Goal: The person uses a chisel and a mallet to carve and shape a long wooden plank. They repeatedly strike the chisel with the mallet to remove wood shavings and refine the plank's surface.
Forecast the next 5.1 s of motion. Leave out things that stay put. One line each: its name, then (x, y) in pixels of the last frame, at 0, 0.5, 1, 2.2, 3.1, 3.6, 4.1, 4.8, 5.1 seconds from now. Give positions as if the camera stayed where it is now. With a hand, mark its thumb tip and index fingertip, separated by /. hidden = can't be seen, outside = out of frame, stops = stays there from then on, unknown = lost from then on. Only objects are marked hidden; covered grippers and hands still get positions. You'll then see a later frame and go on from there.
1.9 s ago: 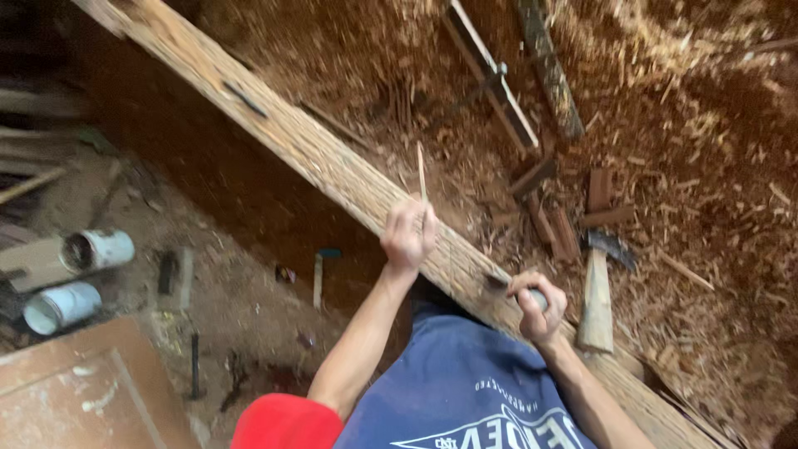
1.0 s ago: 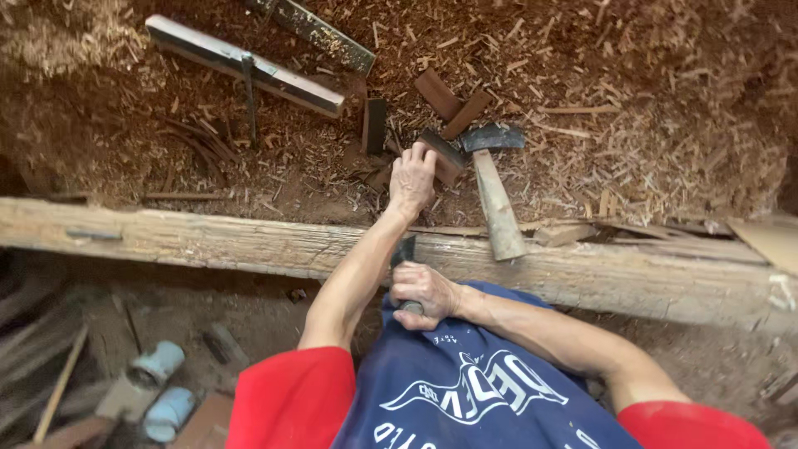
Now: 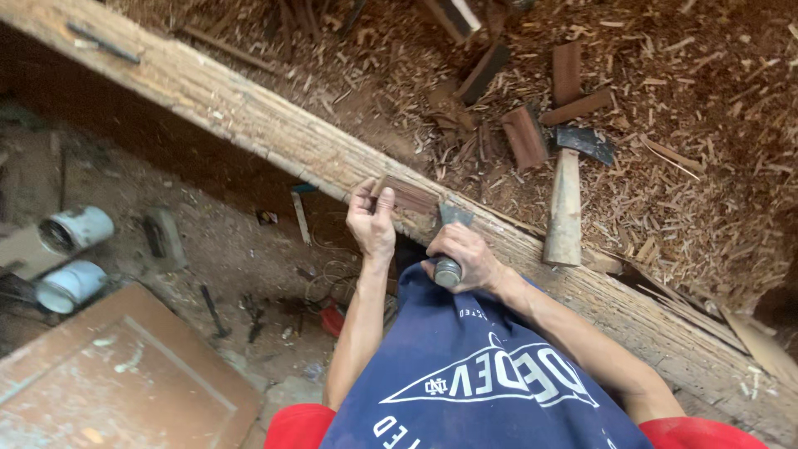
wide chisel with grey handle: (453, 242) (473, 225) (425, 241) (452, 233) (444, 233) (424, 214) (458, 220) (452, 209) (493, 180)
small reddish-brown wood block: (407, 197) (406, 210) (402, 210) (406, 209) (401, 197) (396, 200) (420, 216) (411, 221) (395, 210)
left hand: (387, 189)/(379, 181) (414, 218)/(403, 214) (415, 221)/(405, 217) (423, 223)/(415, 219) (409, 199)/(404, 196) (415, 204)/(408, 200) (432, 214)/(427, 201) (427, 225)/(427, 208) (404, 215)/(406, 202)
right hand: (425, 263)/(432, 252) (483, 213)/(492, 215) (425, 251)/(436, 247) (459, 220)/(471, 224) (417, 212)/(433, 224) (416, 217)/(433, 223) (454, 203)/(466, 209) (423, 197)/(427, 189) (461, 158)/(473, 138)

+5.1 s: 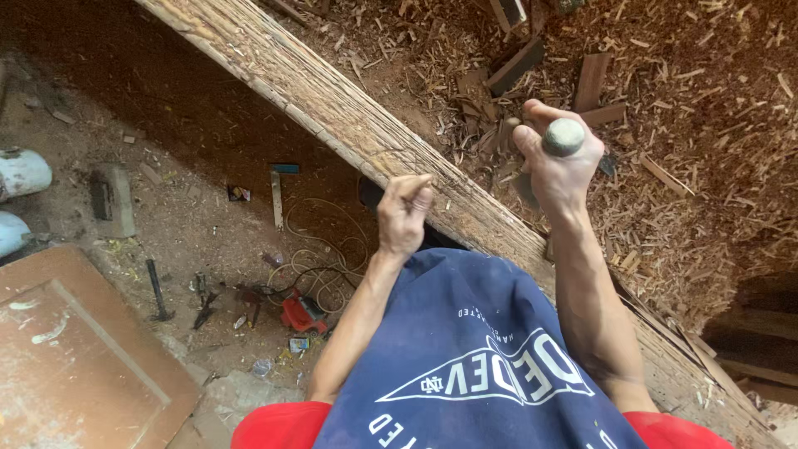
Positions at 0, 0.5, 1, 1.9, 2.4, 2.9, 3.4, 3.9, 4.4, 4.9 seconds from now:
wide chisel with grey handle: (549, 156) (532, 188) (501, 183) (489, 183) (489, 185) (502, 189) (491, 183) (521, 193) (561, 191) (547, 166)
small reddish-brown wood block: (419, 187) (433, 174) (431, 181) (428, 179) (431, 184) (429, 163) (430, 179) (446, 195) (446, 196) (426, 188)
left hand: (429, 192)/(431, 181) (441, 188)/(432, 176) (439, 186)/(431, 180) (438, 188)/(431, 180) (440, 192)/(436, 185) (438, 171)/(433, 166) (448, 175)/(441, 171) (456, 197)/(452, 182) (472, 211)/(466, 194) (439, 193)/(439, 177)
right hand: (519, 127)/(533, 109) (547, 161)/(558, 167) (515, 168)/(528, 166) (491, 175)/(508, 173) (496, 159)/(510, 163) (467, 152)/(482, 176) (476, 147)/(493, 157) (515, 164)/(528, 174) (538, 160)/(542, 155) (513, 137)/(531, 113)

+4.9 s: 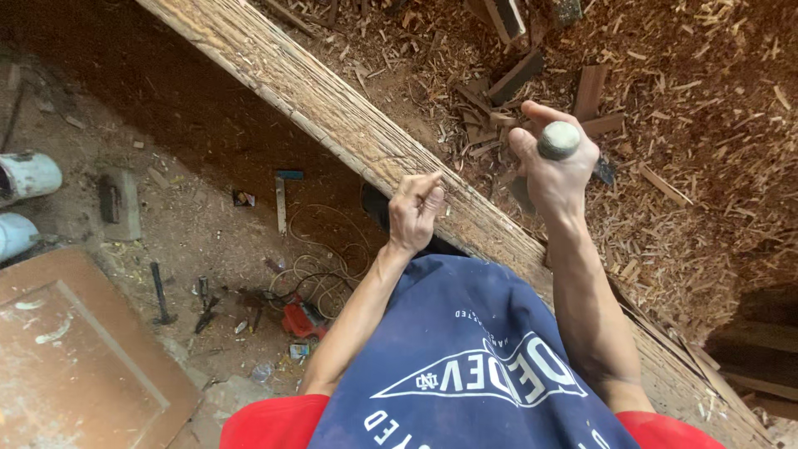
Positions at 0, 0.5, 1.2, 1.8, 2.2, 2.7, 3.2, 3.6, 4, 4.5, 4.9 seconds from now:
wide chisel with grey handle: (546, 160) (527, 191) (492, 182) (500, 186) (484, 176) (494, 191) (532, 164) (551, 162) (503, 181) (561, 180) (514, 188)
small reddish-brown wood block: (428, 186) (426, 180) (428, 183) (430, 176) (435, 183) (437, 195) (451, 198) (452, 205) (444, 195) (437, 191) (434, 185)
left hand: (440, 190)/(441, 176) (441, 188)/(432, 171) (446, 190)/(437, 179) (443, 186)/(435, 175) (445, 184)/(437, 177) (453, 181)/(445, 170) (470, 206)/(459, 197) (471, 228)/(474, 213) (463, 203)/(465, 196) (446, 190)/(435, 178) (449, 193)/(438, 185)
right hand: (512, 131)/(530, 107) (538, 168)/(550, 170) (501, 171)/(515, 169) (513, 180)/(529, 180) (497, 176)/(518, 186) (488, 175)/(501, 184) (524, 137)/(538, 147) (571, 126)/(580, 135) (473, 178)/(471, 168) (558, 149)/(573, 150) (525, 176)/(539, 172)

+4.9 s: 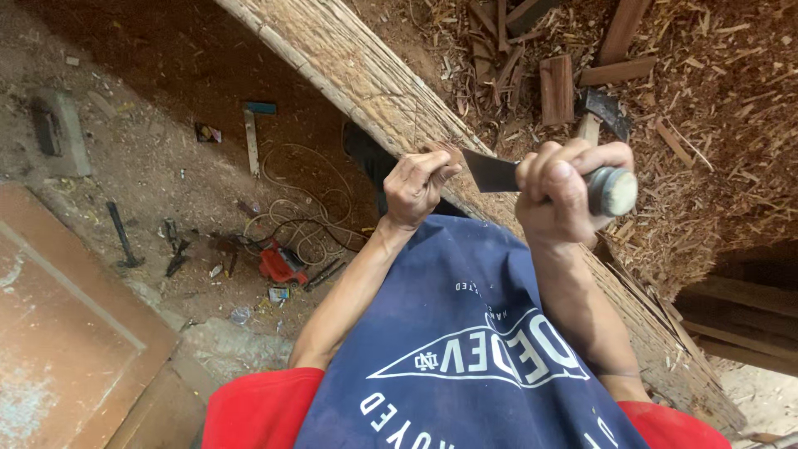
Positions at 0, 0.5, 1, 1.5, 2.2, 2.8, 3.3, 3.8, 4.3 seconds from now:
wide chisel with grey handle: (546, 182) (519, 171) (513, 176) (526, 182) (531, 165) (587, 156) (569, 161) (570, 174) (520, 166)
small reddish-brown wood block: (443, 156) (441, 153) (439, 152) (443, 149) (455, 152) (451, 175) (419, 159) (467, 143) (469, 160)
thin wood strip: hidden hidden hidden hidden hidden (459, 169) (509, 112) (506, 49) (506, 49)
left hand: (459, 166)/(447, 157) (458, 164)/(448, 154) (457, 163)/(449, 156) (460, 161)/(453, 159) (467, 167)/(455, 157) (471, 188)/(466, 175) (446, 175)/(434, 150) (463, 168)/(462, 149) (458, 181)/(457, 164)
right hand: (563, 170)/(580, 165) (528, 162)/(549, 155) (516, 167)/(539, 165) (525, 170)/(547, 189) (529, 147)/(546, 157) (606, 125)/(613, 127) (530, 127)/(543, 98) (563, 134)/(576, 126) (486, 160)/(493, 142)

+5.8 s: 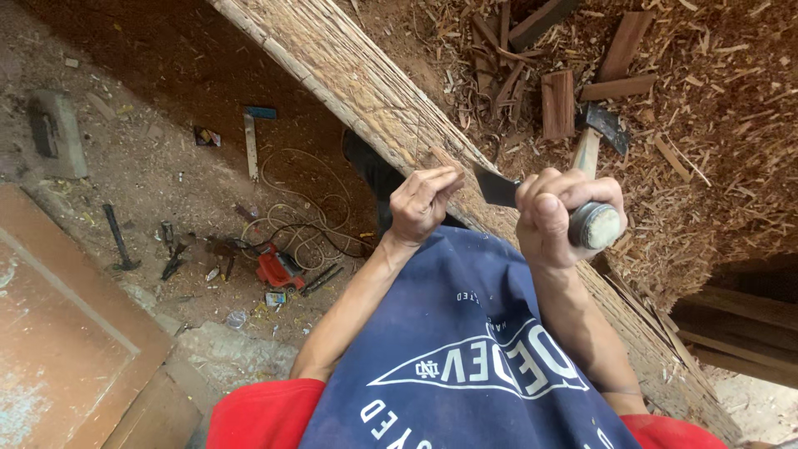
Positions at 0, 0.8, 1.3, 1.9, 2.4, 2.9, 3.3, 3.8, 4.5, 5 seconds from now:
wide chisel with grey handle: (540, 206) (514, 201) (518, 208) (527, 213) (536, 206) (545, 224) (568, 216) (668, 233) (513, 211) (601, 195)
small reddish-brown wood block: (446, 163) (442, 159) (449, 164) (455, 156) (460, 158) (464, 161) (467, 176) (465, 182) (461, 208) (430, 163)
thin wood strip: hidden hidden hidden hidden hidden hidden hidden (478, 176) (477, 224) (544, 145)
left hand: (461, 180)/(454, 173) (460, 175)/(453, 168) (464, 175)/(454, 169) (466, 167)/(455, 159) (470, 169)/(467, 166) (466, 163)/(463, 160) (479, 182)/(467, 157) (493, 217)/(477, 213) (462, 204)/(478, 230) (442, 176)/(442, 147)
right hand: (549, 200)/(566, 201) (512, 203)/(535, 202) (506, 190)/(524, 197) (516, 215)/(532, 226) (528, 207)/(542, 228) (498, 181)/(523, 190) (575, 199)/(591, 211) (702, 207)/(703, 224) (482, 213)/(485, 188) (568, 173)/(589, 145)

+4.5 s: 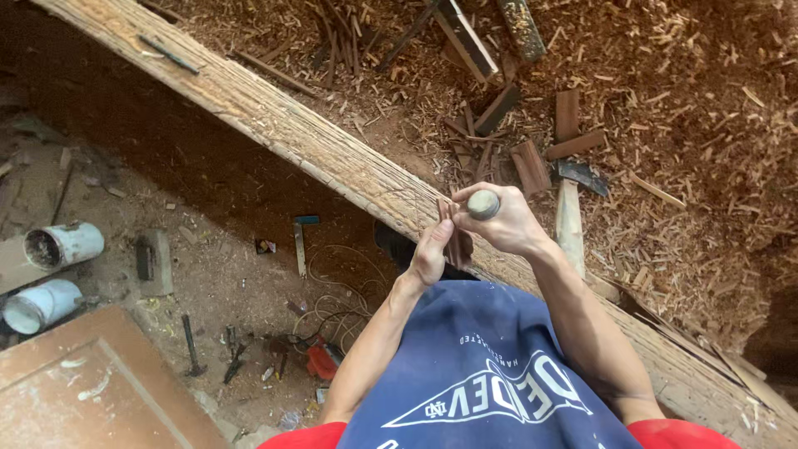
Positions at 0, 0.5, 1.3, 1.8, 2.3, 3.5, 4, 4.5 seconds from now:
wide chisel with grey handle: (481, 212) (541, 180) (458, 189) (447, 184) (442, 171) (443, 197) (443, 191) (468, 187)
small reddish-brown wood block: (445, 224) (413, 197) (428, 201) stops
thin wood strip: (459, 232) (485, 157) hidden hidden hidden hidden hidden hidden
left hand: (443, 220)/(465, 240) (423, 203)/(421, 184) (446, 218)/(433, 215) (441, 209)/(431, 210) (441, 212)/(433, 210) (445, 224)/(441, 221) (438, 215)/(431, 214) (437, 213)/(430, 211)
right hand: (457, 219)/(455, 201) (509, 170)/(519, 148) (489, 183)/(473, 189) (476, 176)/(462, 189) (468, 162)/(458, 176) (439, 193)/(444, 206) (477, 191)/(467, 208) (518, 190)/(506, 209)

